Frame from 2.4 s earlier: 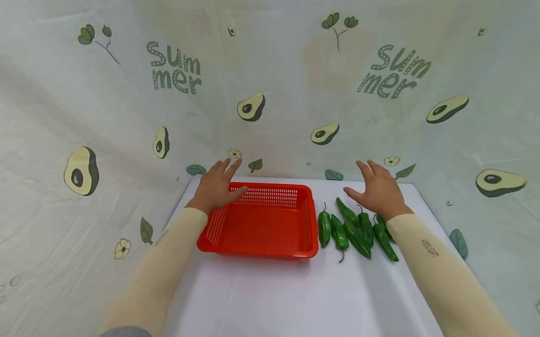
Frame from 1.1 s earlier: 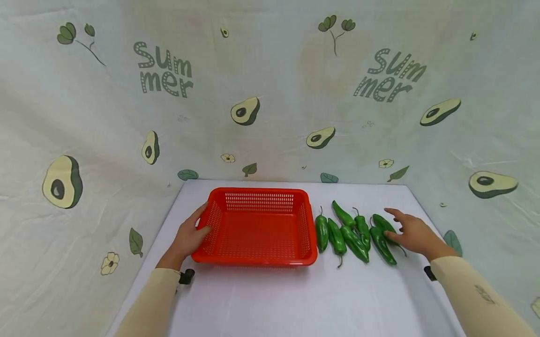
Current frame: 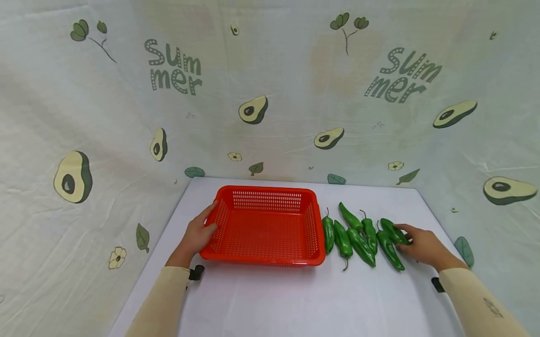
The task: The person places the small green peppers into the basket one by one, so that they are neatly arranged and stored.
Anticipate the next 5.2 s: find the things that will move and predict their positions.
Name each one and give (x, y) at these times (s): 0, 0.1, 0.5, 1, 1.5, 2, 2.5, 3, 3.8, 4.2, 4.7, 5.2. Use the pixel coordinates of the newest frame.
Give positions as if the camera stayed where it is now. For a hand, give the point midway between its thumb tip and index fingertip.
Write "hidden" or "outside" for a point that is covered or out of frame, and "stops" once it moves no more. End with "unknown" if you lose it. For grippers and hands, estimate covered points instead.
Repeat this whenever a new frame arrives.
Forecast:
short green pepper: (393, 231) (394, 231) (395, 233) (397, 235) (400, 234) (396, 226) (376, 211) (349, 201) (294, 191) (269, 190) (245, 197) (239, 206)
right hand: (403, 240) (403, 241) (402, 240) (402, 241) (405, 240) (402, 230) (382, 214) (353, 203) (297, 191) (272, 189) (247, 197) (239, 204)

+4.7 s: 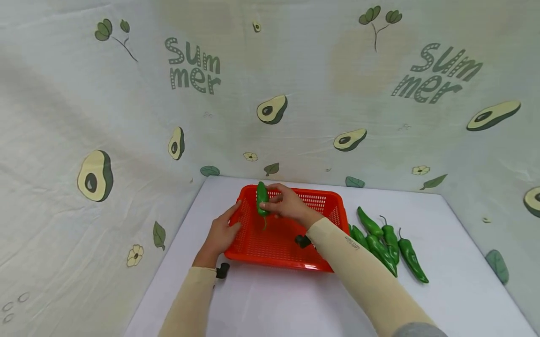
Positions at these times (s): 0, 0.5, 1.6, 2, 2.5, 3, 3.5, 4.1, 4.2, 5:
short green pepper: (262, 199) (255, 208) (254, 224) stops
right hand: (263, 199) (256, 205) (254, 219) (255, 219) (255, 214) (263, 220) (304, 208) (388, 233) (401, 237) (418, 253)

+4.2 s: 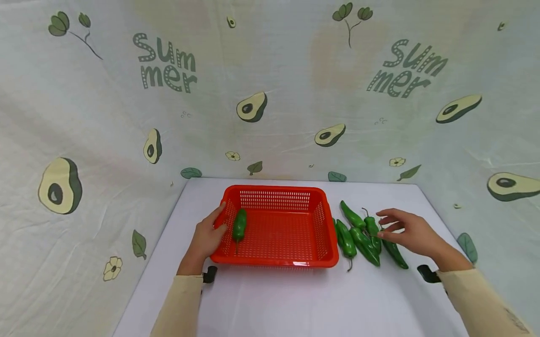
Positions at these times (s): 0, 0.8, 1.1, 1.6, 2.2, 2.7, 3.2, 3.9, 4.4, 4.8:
long dark green pepper: (394, 251) (394, 251) (392, 248) (392, 247) (394, 247) (390, 241) (391, 237) (370, 217) (367, 218) (356, 213)
right hand: (381, 228) (398, 241) (396, 242) (395, 241) (396, 241) (390, 235) (394, 231) (373, 213) (371, 212) (357, 207)

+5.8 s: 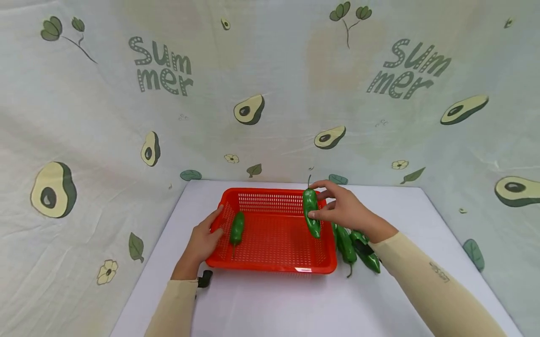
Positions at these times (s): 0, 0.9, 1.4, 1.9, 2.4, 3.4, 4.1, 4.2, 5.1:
long dark green pepper: (311, 213) (251, 222) (247, 226) (248, 231) stops
right hand: (311, 203) (248, 215) (245, 219) (245, 223) (246, 226) (290, 205) (375, 226) (377, 226) (375, 231)

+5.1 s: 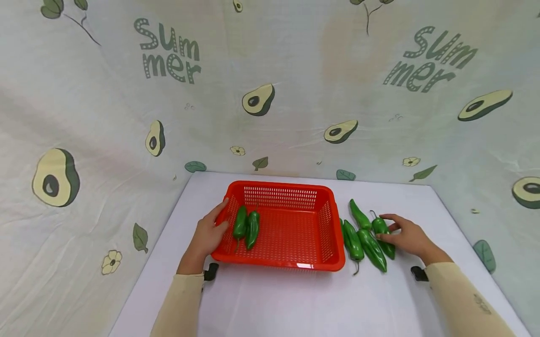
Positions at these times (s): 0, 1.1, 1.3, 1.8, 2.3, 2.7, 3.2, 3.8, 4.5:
green pepper with curved stem: (384, 237) (386, 237) (391, 233) (379, 219) (352, 196) (330, 194) (298, 198) (266, 202) (259, 212)
right hand: (385, 230) (387, 230) (393, 225) (383, 208) (357, 185) (333, 183) (298, 188) (264, 193) (258, 204)

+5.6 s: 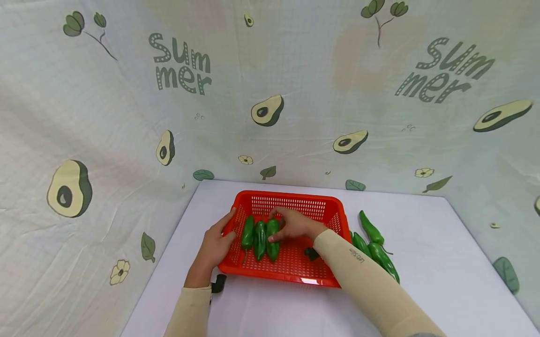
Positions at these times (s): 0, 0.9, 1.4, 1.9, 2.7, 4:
right hand: (270, 233) (270, 235) (270, 235) (269, 232) (275, 232) (356, 218)

